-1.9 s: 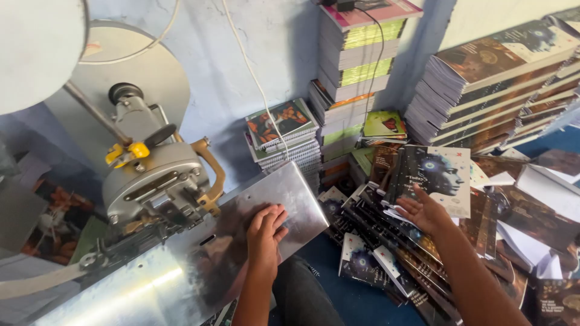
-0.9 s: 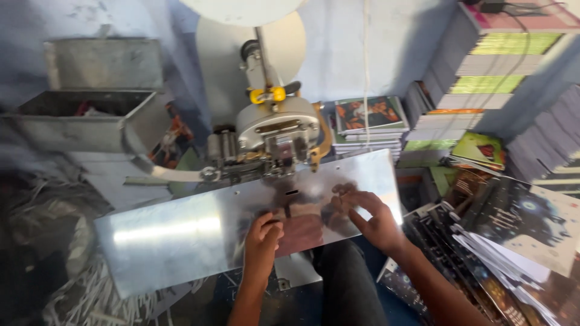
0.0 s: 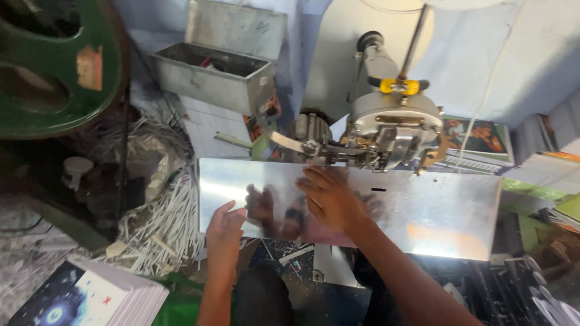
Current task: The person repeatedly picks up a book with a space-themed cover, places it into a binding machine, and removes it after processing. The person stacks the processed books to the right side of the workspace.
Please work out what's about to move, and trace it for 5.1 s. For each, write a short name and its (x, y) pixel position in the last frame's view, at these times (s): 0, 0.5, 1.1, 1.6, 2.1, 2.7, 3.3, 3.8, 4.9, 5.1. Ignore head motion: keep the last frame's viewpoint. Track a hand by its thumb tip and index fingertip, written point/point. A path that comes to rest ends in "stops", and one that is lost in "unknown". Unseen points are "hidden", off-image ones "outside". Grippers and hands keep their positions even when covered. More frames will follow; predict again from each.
space-themed book with blue face cover: (62, 301) (62, 301) (62, 301) outside outside outside (70, 276) (152, 247) (214, 216) (210, 217)
left hand: (241, 215)/(236, 203) (164, 254)/(144, 245) (140, 298)/(115, 285) (136, 322)/(118, 324) outside/(103, 325) outside (61, 282)/(48, 276) (144, 228)/(144, 208) (177, 197)/(162, 190) (156, 204)/(160, 204)
right hand: (310, 199)/(300, 183) (272, 198)/(265, 164) (270, 202)/(265, 169) (270, 201)/(265, 170) (271, 200)/(265, 168) (272, 199)/(267, 167) (277, 199)/(272, 167) (256, 226)/(263, 187) (277, 212)/(274, 207) (276, 213)/(273, 209)

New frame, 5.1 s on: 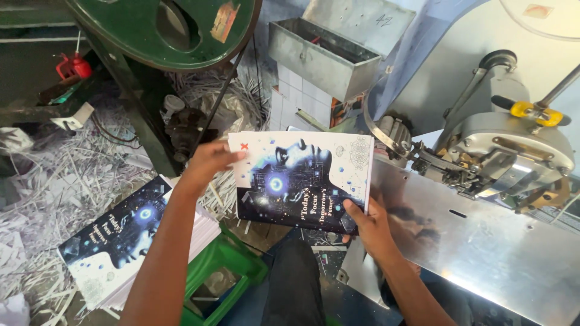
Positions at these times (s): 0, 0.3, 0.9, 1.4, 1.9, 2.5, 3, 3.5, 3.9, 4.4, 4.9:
space-themed book with blue face cover: (303, 181) (297, 177) (274, 163) (289, 150) (316, 171) (327, 178) (329, 180) (347, 189) (377, 202) (408, 215) (420, 218)
left hand: (243, 154)/(242, 155) (251, 194)/(253, 180) (226, 177)/(227, 167) (226, 130)/(230, 136) (272, 127)/(273, 123) (290, 136)/(287, 134) (291, 139)/(292, 117) (309, 145)/(312, 126) (338, 153)/(340, 136) (363, 162)/(368, 145) (371, 165)/(376, 152)
right hand: (347, 203)/(342, 197) (344, 198)/(338, 192) (331, 219)/(326, 194) (331, 194)/(326, 182) (363, 172)/(360, 169) (380, 170)/(376, 177) (381, 171)/(377, 180) (405, 182)/(404, 195) (439, 195)/(437, 206) (473, 209)/(470, 222) (483, 221)/(518, 204)

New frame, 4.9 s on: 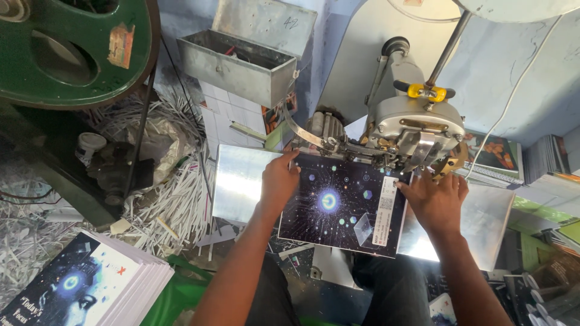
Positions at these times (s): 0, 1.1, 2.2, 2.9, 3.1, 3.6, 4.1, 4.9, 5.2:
space-themed book with blue face cover: (342, 204) (356, 205) (389, 214) (408, 215) (414, 216) (437, 220) (439, 221) (484, 223) (534, 223)
left hand: (295, 164)/(297, 150) (309, 170)/(309, 153) (344, 178)/(342, 161) (356, 198)/(357, 170) (362, 193)/(365, 169) (382, 197)/(383, 174) (385, 198)/(385, 175) (447, 225)/(430, 214) (517, 200)/(482, 231)
right hand: (399, 188)/(422, 166) (414, 191)/(419, 171) (452, 197)/(458, 177) (409, 191)/(412, 168) (417, 193)/(419, 170) (438, 199)/(444, 181) (440, 198)/(445, 181) (499, 207)/(497, 186) (554, 214)/(557, 203)

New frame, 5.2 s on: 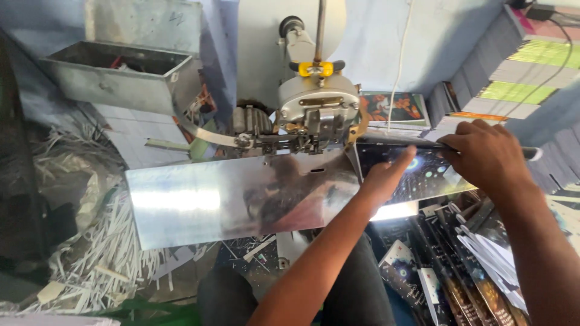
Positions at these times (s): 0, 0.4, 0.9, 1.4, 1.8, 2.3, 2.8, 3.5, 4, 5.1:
space-themed book with blue face cover: (430, 168) (484, 143) (426, 173) (419, 184) (462, 180) (574, 215) (553, 230) (549, 226) (549, 226) hidden
left hand: (413, 151)/(397, 185) (440, 145)/(448, 145) (391, 170)/(388, 166) (373, 157)/(376, 160) (387, 171)/(379, 166) (385, 178)/(378, 170) (387, 181)/(379, 172) (387, 181)/(377, 170) (344, 190)/(334, 170) (211, 212)/(197, 196)
right hand: (442, 156)/(443, 146) (480, 183)/(480, 161) (454, 206)/(478, 204) (449, 230)/(440, 226) (486, 233)/(480, 224) outside (553, 261)/(543, 285) (542, 220)/(522, 229) (448, 175)/(437, 179) (262, 207)/(251, 185)

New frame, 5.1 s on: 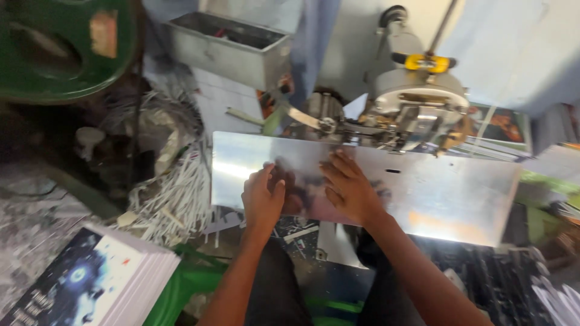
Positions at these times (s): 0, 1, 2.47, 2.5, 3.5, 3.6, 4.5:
space-themed book with blue face cover: (62, 288) (62, 288) (60, 316) (61, 315) (173, 230) (183, 220) (254, 189)
left hand: (281, 182)/(271, 164) (141, 255)/(119, 259) (87, 313)/(76, 316) (84, 314)/(75, 316) (153, 224)/(148, 202) (165, 212)/(164, 188) (235, 161)/(242, 142)
right hand: (329, 189)/(323, 165) (312, 192)/(308, 167) (311, 190)/(307, 166) (311, 190)/(307, 166) (298, 196)/(304, 168) (292, 200)/(297, 168) (309, 193)/(306, 188)

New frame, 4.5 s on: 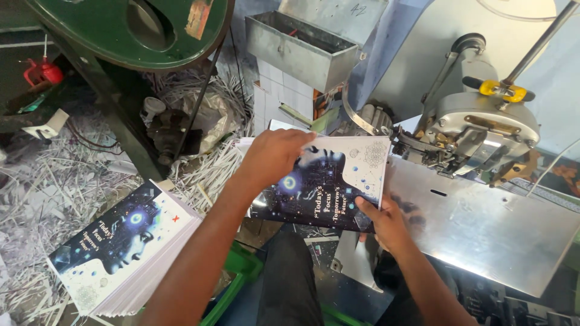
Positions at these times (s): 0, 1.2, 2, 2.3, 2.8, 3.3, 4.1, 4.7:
space-themed book with blue face cover: (317, 181) (287, 179) (262, 164) (258, 161) (283, 143) (309, 168) (318, 177) (347, 189)
left hand: (301, 151)/(313, 135) (244, 199)/(243, 184) (218, 187)/(217, 172) (207, 168)/(210, 163) (207, 94)/(237, 121) (270, 122)/(269, 124) (280, 138)/(272, 135) (308, 147)/(298, 148)
right hand: (359, 201)/(355, 196) (336, 194)/(330, 185) (330, 208)/(324, 189) (325, 209)/(317, 198) (338, 171)/(331, 164) (367, 157)/(362, 157) (376, 161)/(373, 167) (410, 176)/(411, 187)

